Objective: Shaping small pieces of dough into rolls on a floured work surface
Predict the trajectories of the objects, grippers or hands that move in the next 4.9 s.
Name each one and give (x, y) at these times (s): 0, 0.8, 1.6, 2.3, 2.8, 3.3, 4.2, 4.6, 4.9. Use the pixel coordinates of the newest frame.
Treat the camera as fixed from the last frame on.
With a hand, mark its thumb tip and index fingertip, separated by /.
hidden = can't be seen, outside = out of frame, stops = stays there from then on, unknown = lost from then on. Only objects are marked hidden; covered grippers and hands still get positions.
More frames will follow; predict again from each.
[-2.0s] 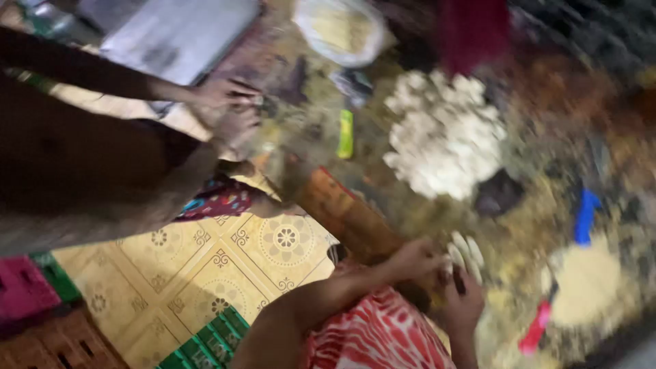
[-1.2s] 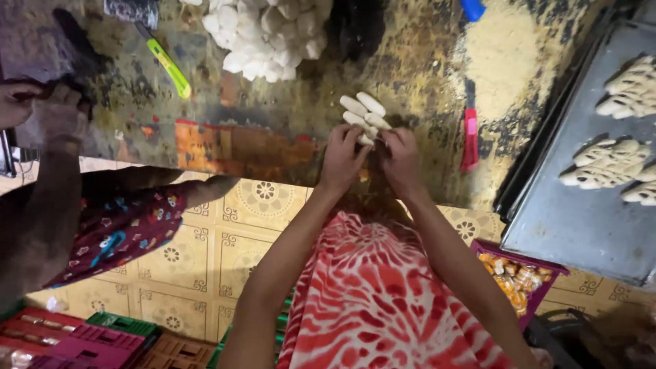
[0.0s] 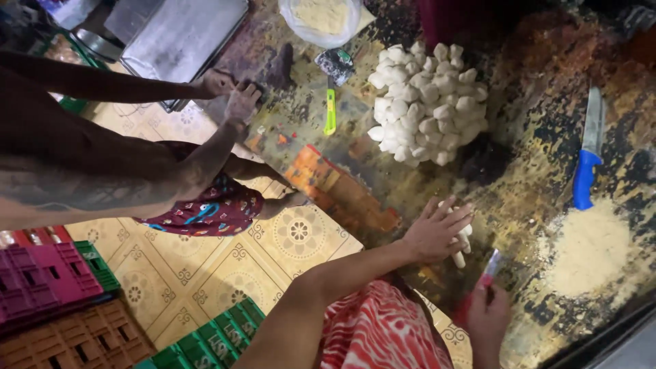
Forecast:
red box cutter: (483, 282) (461, 265) (459, 270) (455, 265) (449, 264) (444, 264) (429, 270) (488, 283) (507, 268)
cluster of joined dough rolls: (458, 234) (457, 220) (460, 221) (461, 220) (460, 223) (458, 223) (453, 225) (450, 231) (453, 231)
left hand: (461, 242)/(472, 218) (461, 242)/(473, 225) (462, 237)/(470, 219) (463, 230)/(470, 218) (453, 222)/(459, 209) (446, 230)/(456, 213) (435, 217)/(440, 210) (435, 236)/(441, 206) (435, 221)/(467, 204)
right hand: (482, 285)/(485, 285) (463, 254)/(473, 234) (454, 266)/(463, 240) (452, 254)/(466, 230) (441, 252)/(457, 225) (443, 247)/(454, 226) (428, 254)/(440, 232) (490, 281)/(489, 281) (491, 271)/(517, 269)

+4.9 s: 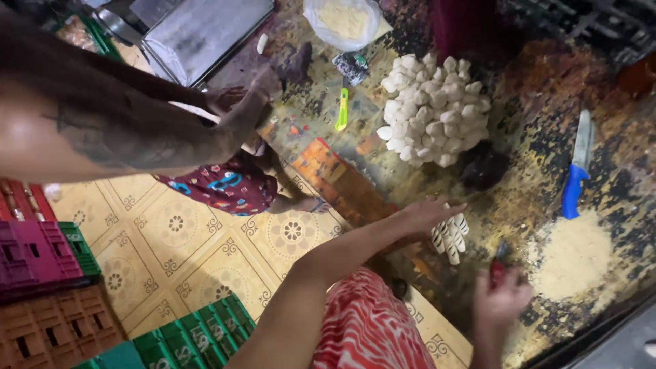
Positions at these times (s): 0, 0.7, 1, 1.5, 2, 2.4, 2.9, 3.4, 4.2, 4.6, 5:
red box cutter: (498, 271) (495, 282) (495, 282) (495, 282) (495, 282) (495, 282) (495, 282) (495, 282) (495, 282) (497, 273) (513, 276)
cluster of joined dough rolls: (449, 233) (450, 235) (454, 235) (457, 246) (495, 256) (497, 261) (567, 261) (604, 255) outside stops
left hand: (433, 222)/(465, 207) (437, 223)/(465, 215) (430, 254)/(464, 213) (449, 231)/(467, 226) (494, 241)/(498, 245) (500, 267)/(503, 268) (587, 296)/(619, 287) (637, 271)/(626, 261) outside (447, 149)/(458, 141) (446, 136)/(448, 121)
right hand: (484, 270)/(509, 270) (429, 247)/(461, 234) (431, 241)/(461, 233) (442, 241)/(461, 237) (468, 255)/(493, 246) (492, 257)/(518, 266) (514, 353)/(534, 359) outside/(574, 367) outside (492, 282)/(511, 275) (506, 226)/(515, 221)

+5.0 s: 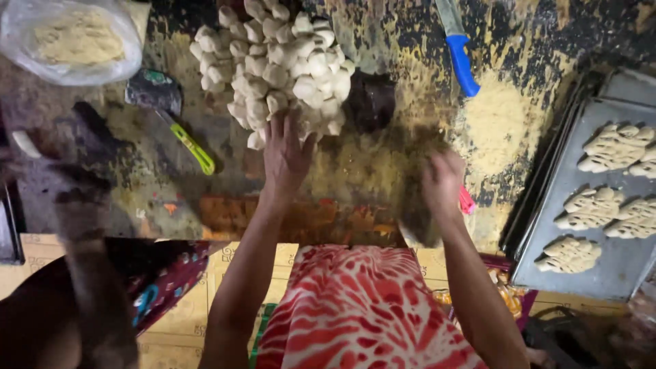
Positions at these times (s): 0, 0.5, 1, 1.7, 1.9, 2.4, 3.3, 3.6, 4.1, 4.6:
small dough roll: hidden hidden (333, 184) (392, 206) (388, 197) (389, 201) (391, 213) (389, 212) (386, 211) (373, 179)
left hand: (312, 134)/(301, 121) (300, 135)/(295, 114) (329, 188)/(333, 185) (396, 215)/(392, 218) (390, 209)/(384, 208) (394, 216)/(386, 200) (391, 220)/(386, 205) (391, 220)/(385, 205) (392, 223)/(385, 211) (322, 165)/(313, 154)
right hand: (424, 160)/(428, 150) (393, 110)/(390, 88) (390, 121)/(393, 116) (398, 234)/(395, 215) (394, 228)/(391, 208) (395, 211)/(397, 205) (401, 217)/(400, 213) (395, 219)/(394, 210) (398, 221)/(396, 211) (383, 193)/(383, 191)

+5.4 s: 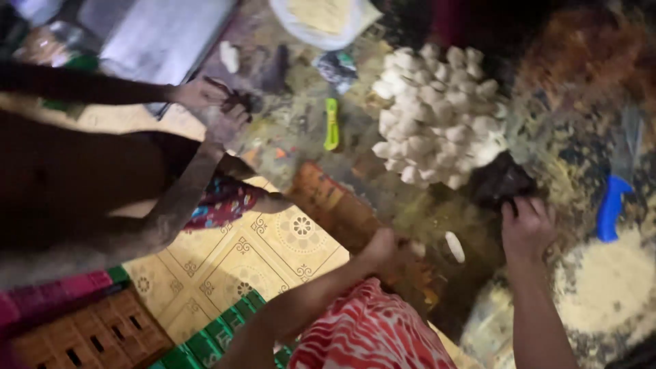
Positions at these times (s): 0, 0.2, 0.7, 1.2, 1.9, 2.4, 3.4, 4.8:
small dough roll: (416, 249) (419, 263) (437, 273) (437, 267) (435, 277) (435, 274) (436, 280) (470, 255)
left hand: (412, 247)/(411, 253) (422, 269)/(416, 266) (439, 278)/(435, 284) (430, 275)/(434, 267) (431, 287)/(434, 272) (431, 290)/(436, 272) (433, 281)/(439, 265) (414, 265)/(421, 255)
right hand: (508, 201)/(516, 197) (495, 213)/(501, 210) (438, 297)/(443, 281) (444, 285)/(446, 269) (441, 289)/(442, 277) (437, 289)/(440, 276) (441, 294)/(447, 292) (475, 213)/(480, 214)

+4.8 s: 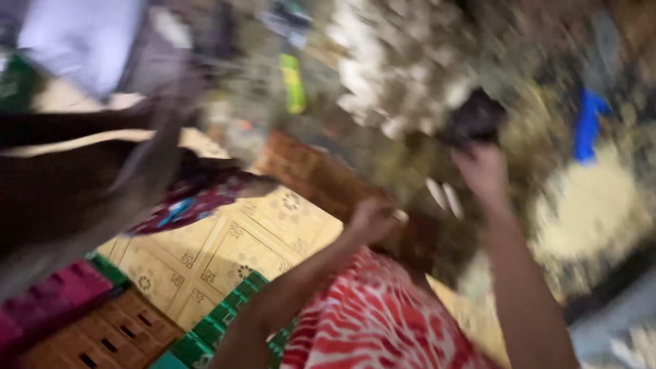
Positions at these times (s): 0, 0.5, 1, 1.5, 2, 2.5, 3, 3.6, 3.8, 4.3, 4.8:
small dough roll: (399, 215) (423, 221) (427, 226) (428, 233) (426, 230) (427, 229) (423, 239) (422, 235) (434, 205) (435, 210) (435, 210)
small dough roll: hidden hidden hidden hidden hidden hidden hidden hidden hidden (404, 155) (392, 204)
left hand: (400, 219)/(405, 208) (425, 228)/(419, 238) (424, 227)/(424, 223) (423, 241)/(430, 223) (426, 241)/(423, 229) (423, 241)/(424, 232) (394, 221)/(408, 218) (408, 246)/(411, 224) (404, 246)/(409, 223) (409, 155)/(402, 158) (388, 207)/(386, 210)
right hand: (454, 156)/(459, 157) (435, 246)/(434, 232) (441, 252)/(435, 236) (423, 236)/(434, 232) (430, 236)/(436, 226) (435, 241)/(433, 228) (434, 244)/(434, 232) (427, 247)/(432, 242) (436, 217)/(443, 213) (479, 183)/(484, 178) (479, 139)/(484, 137)

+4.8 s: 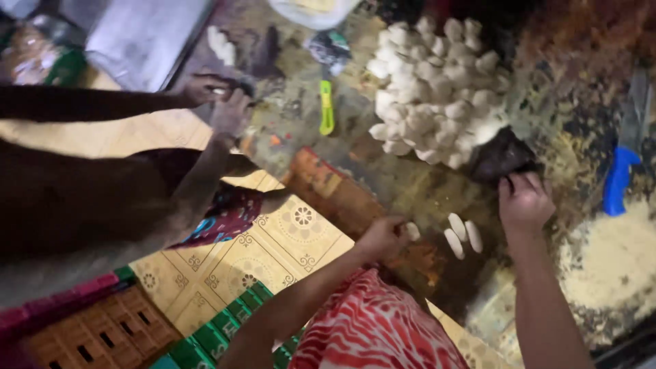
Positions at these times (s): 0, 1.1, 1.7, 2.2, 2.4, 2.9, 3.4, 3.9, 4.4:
small dough roll: (411, 232) (433, 271) (428, 269) (429, 270) (426, 270) (429, 266) (425, 272) (473, 271) (476, 261)
left hand: (407, 234)/(405, 237) (432, 272)/(426, 270) (419, 276)/(428, 260) (425, 279)/(429, 263) (427, 279)/(429, 261) (428, 276)/(429, 257) (424, 282)/(424, 268) (450, 261)/(458, 253) (421, 166)/(424, 147)
right hand: (506, 178)/(511, 176) (442, 285)/(442, 265) (429, 275)/(431, 261) (431, 276)/(438, 271) (430, 278)/(434, 270) (437, 279)/(437, 265) (426, 283)/(428, 274) (473, 279)/(480, 280) (488, 267)/(491, 261)

